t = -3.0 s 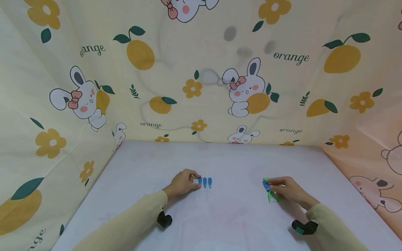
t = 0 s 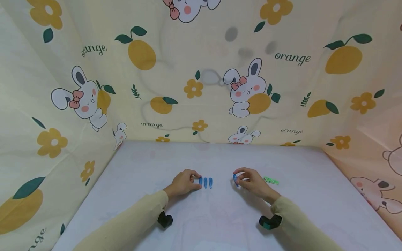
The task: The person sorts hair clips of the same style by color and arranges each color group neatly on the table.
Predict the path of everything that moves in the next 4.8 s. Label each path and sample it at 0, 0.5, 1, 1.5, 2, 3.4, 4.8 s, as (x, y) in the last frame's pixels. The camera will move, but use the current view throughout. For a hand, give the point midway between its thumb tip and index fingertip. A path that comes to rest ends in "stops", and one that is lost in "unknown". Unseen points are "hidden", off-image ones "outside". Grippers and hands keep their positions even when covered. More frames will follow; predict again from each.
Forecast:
blue hair clip: (236, 179) (225, 180) (217, 182) stops
right hand: (238, 177) (228, 177) (220, 179) (218, 180) (218, 181) (221, 174) (253, 173)

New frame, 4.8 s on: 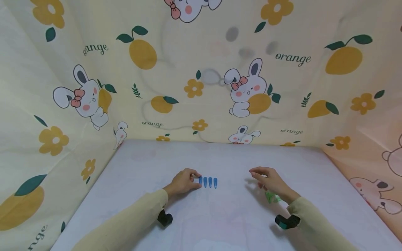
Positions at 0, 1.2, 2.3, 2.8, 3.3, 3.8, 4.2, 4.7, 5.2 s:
blue hair clip: hidden (261, 183) (257, 180) (248, 178) (237, 180) (228, 181) (222, 183) stops
right hand: (253, 172) (265, 182) (259, 179) (250, 177) (240, 178) (231, 180) (225, 181) stops

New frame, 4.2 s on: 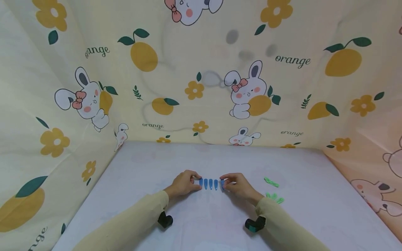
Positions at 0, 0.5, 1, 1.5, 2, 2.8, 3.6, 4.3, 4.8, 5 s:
left hand: (205, 183) (205, 183) (206, 183) (206, 183) (206, 182) (207, 182) (212, 172) (236, 177) (253, 189) (258, 191)
right hand: (226, 183) (224, 183) (225, 183) (224, 184) (224, 184) (227, 179) (248, 171) (273, 177) (280, 183) (280, 186)

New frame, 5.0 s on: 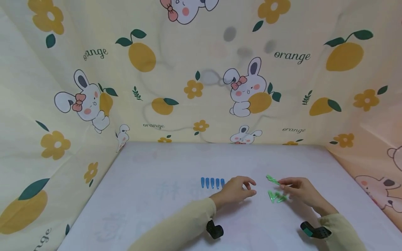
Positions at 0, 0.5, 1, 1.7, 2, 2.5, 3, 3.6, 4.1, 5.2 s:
green hair clip: (271, 197) (271, 197) (271, 197) (271, 197) (271, 197) (271, 198) (270, 197) (271, 196) (267, 193) (248, 185)
left hand: (259, 189) (269, 195) (271, 193) (278, 196) (280, 196) (279, 198) (277, 198) (276, 197) (273, 194) (254, 185)
right hand: (282, 184) (281, 190) (281, 193) stops

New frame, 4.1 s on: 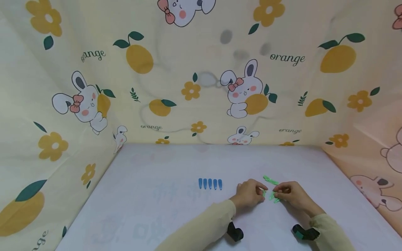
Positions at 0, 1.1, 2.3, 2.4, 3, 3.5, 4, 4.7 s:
green hair clip: (264, 193) (245, 185) (203, 195) stops
left hand: (270, 194) (251, 185) (208, 196) (207, 197) (204, 194) (205, 196) stops

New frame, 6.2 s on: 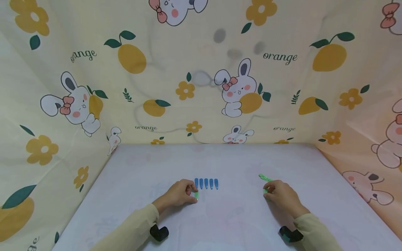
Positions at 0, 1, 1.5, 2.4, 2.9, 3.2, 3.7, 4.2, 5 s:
green hair clip: (265, 192) (250, 188) (226, 193) (203, 197) stops
right hand: (267, 193) (253, 186) (230, 193) (207, 197) (207, 198) (206, 197) (205, 197) (206, 193) (230, 190)

